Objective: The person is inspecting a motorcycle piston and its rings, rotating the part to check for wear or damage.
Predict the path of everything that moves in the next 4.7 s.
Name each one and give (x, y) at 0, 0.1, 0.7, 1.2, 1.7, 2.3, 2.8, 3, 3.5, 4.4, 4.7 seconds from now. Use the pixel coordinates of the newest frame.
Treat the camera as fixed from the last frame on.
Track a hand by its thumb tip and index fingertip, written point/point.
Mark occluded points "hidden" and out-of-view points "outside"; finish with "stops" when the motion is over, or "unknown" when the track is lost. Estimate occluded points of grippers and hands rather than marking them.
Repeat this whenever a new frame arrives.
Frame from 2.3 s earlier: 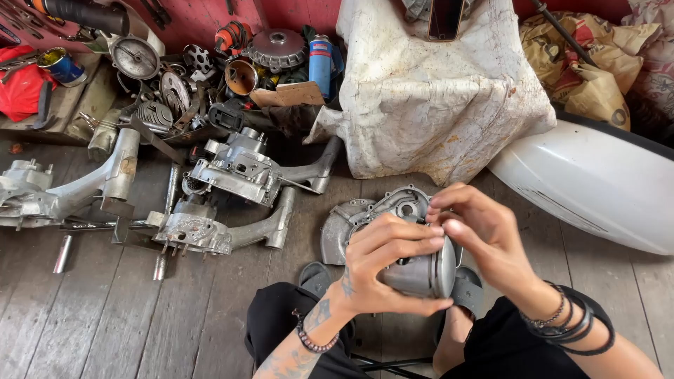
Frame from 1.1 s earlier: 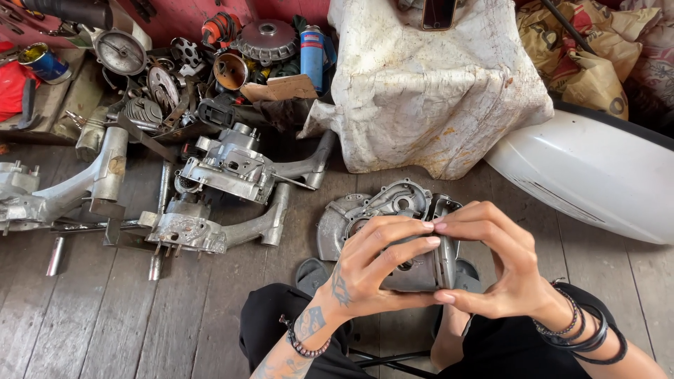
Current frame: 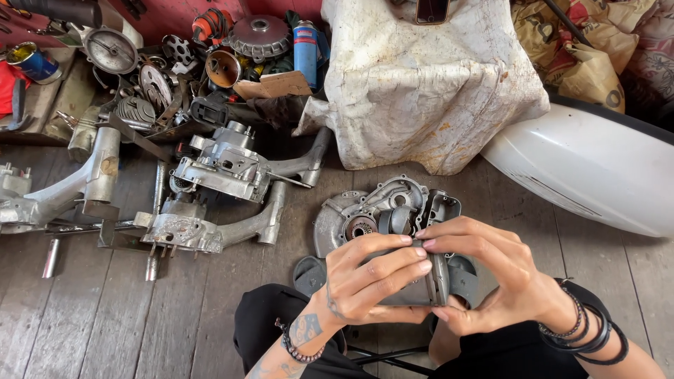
silver motorcycle piston with rings: (417, 278) (419, 281) (412, 268) (404, 251) (399, 254) (388, 226) (345, 212) (323, 205) (336, 206) (361, 212) (376, 223)
small black-handled brush: hidden hidden hidden hidden hidden hidden hidden hidden hidden (408, 161) (462, 188)
left hand: (434, 308)/(426, 265) (439, 310)/(430, 267) (435, 288)/(423, 256) (442, 277)/(412, 224) (431, 295)/(400, 218) (410, 244)/(398, 196) (325, 198)/(350, 173) (291, 180)/(333, 166) (306, 183)/(347, 170) (329, 181)/(379, 172) (363, 207)/(383, 181)
right hand: (432, 308)/(431, 246) (434, 314)/(434, 249) (431, 293)/(422, 236) (426, 267)/(413, 218) (418, 290)/(414, 221) (445, 209)/(457, 132) (442, 215)/(444, 209) (394, 213)/(397, 203) (384, 203)/(388, 197) (403, 167)/(399, 168) (475, 183)/(449, 192)

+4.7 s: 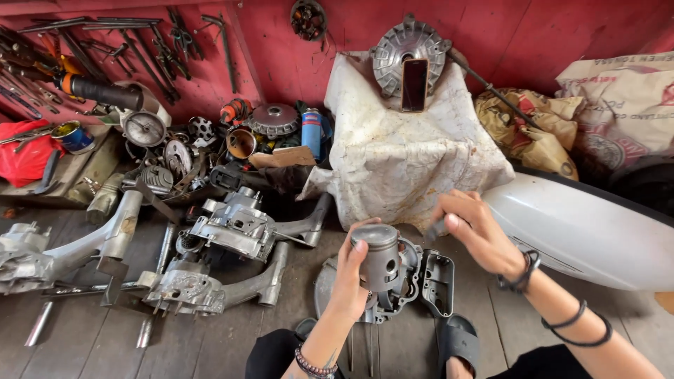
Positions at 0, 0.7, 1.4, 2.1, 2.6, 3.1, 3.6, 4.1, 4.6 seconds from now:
silver motorcycle piston with rings: (377, 257) (377, 236) (378, 294) outside outside outside outside outside outside
small black-handled brush: (442, 225) (426, 206) (438, 272) outside outside outside outside outside outside
left hand: (367, 241)/(381, 225) (381, 230)/(382, 211) (380, 294)/(380, 259) outside outside outside outside outside outside
right hand: (450, 218)/(433, 232) (405, 239)/(414, 224) (409, 322)/(423, 290) outside outside outside outside outside outside

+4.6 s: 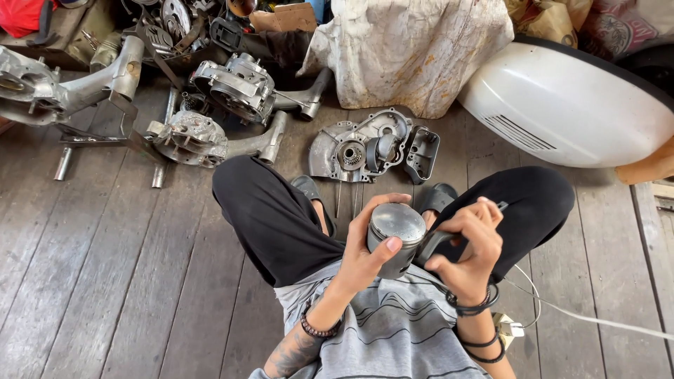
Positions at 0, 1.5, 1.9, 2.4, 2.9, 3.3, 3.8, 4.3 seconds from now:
left hand: (398, 237)/(404, 197) (404, 246)/(406, 201) (383, 246)/(406, 199) (407, 267)/(406, 203) (366, 237)/(399, 202) (379, 249)/(399, 207) (403, 280)/(402, 201) (379, 265)/(395, 200)
right hand: (421, 271)/(438, 234) (414, 293)/(431, 247) (422, 285)/(438, 244) (422, 285)/(439, 244) (423, 277)/(444, 235) (433, 273)/(448, 234) (413, 299)/(431, 253) (422, 285)/(441, 243)

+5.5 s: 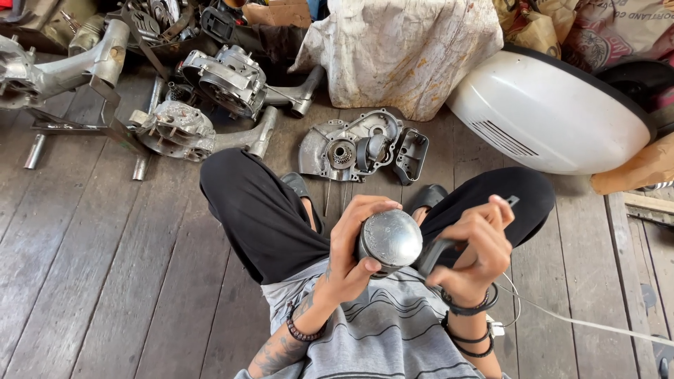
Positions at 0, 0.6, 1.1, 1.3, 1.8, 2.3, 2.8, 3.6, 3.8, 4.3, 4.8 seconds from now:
silver motorcycle piston with rings: (389, 241) (390, 241) (392, 247) (394, 250) (394, 250) (394, 249) (397, 253) (398, 253) (397, 252) (398, 254) (396, 246)
small black-handled brush: (463, 233) (460, 239) (457, 243) (466, 235) (459, 247) (471, 234) (479, 235) (470, 235) (461, 244) (470, 238) (452, 251)
left hand: (373, 270)/(393, 205) (388, 280)/(392, 206) (383, 285)/(396, 213) (387, 295)/(399, 218) (389, 295)/(400, 217) (389, 289)/(394, 214) (394, 293)/(398, 218) (380, 279)/(401, 220) (385, 277)/(401, 220) (384, 275)/(404, 223) (399, 272)/(394, 208)
right hand: (421, 291)/(436, 245) (417, 302)/(431, 254) (423, 310)/(436, 260) (430, 302)/(440, 252) (414, 322)/(430, 268) (432, 306)/(444, 253) (434, 306)/(449, 250) (443, 296)/(444, 250) (433, 314)/(436, 260) (441, 294)/(443, 249) (419, 314)/(433, 264)

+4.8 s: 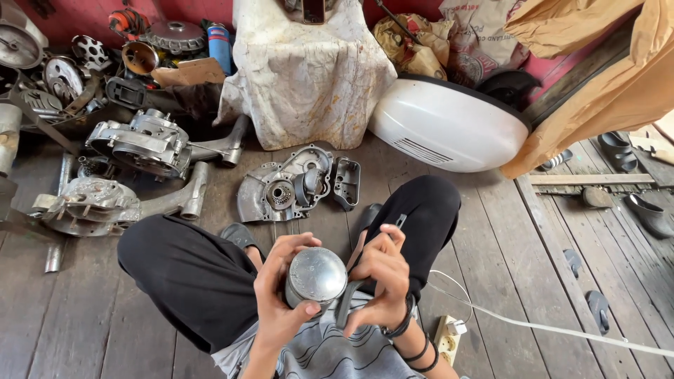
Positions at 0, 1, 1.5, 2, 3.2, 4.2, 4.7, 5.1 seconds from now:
silver motorcycle piston with rings: (315, 278) (299, 288) (293, 278) (289, 279) (294, 249) (310, 262) (302, 274) (301, 276)
small black-handled brush: (369, 270) (361, 264) (351, 271) (349, 268) (339, 264) (360, 251) (357, 259) (360, 264)
left hand: (318, 303)/(310, 242) (291, 308)/(306, 252) (296, 289)/(295, 243) (284, 279)/(292, 236) (301, 269)/(283, 231) (311, 292)/(302, 233) (305, 302)/(304, 232) (305, 305)/(304, 233)
right hand: (346, 339)/(358, 285) (338, 328)/(348, 280) (322, 333)/(339, 285) (321, 328)/(339, 282) (336, 268)/(338, 268) (357, 261)/(350, 263) (355, 268)/(351, 269) (356, 271)/(351, 267)

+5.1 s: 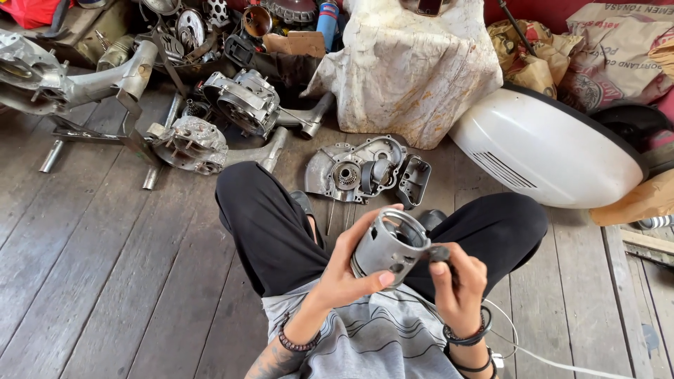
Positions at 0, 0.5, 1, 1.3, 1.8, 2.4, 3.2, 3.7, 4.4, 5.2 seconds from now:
small black-handled brush: (438, 257) (436, 254) (463, 249) (458, 262) (471, 254) (454, 255) (441, 251) (446, 254) (438, 251) (423, 262)
left hand: (392, 275)/(399, 210) (395, 276)/(395, 209) (409, 280)/(393, 204) (410, 285)/(399, 209) (409, 286)/(400, 211) (397, 272)/(402, 234) (372, 228)/(385, 212) (382, 235)/(393, 215) (388, 247)/(403, 210) (377, 236)/(388, 208)
right hand: (435, 262)/(426, 258) (437, 254)/(428, 241) (440, 280)/(440, 253) (434, 292)/(439, 265) (447, 283)/(446, 258) (428, 283)/(434, 262) (406, 271)/(420, 256) (418, 275)/(428, 259) (427, 277)/(425, 260) (397, 289)/(407, 268)

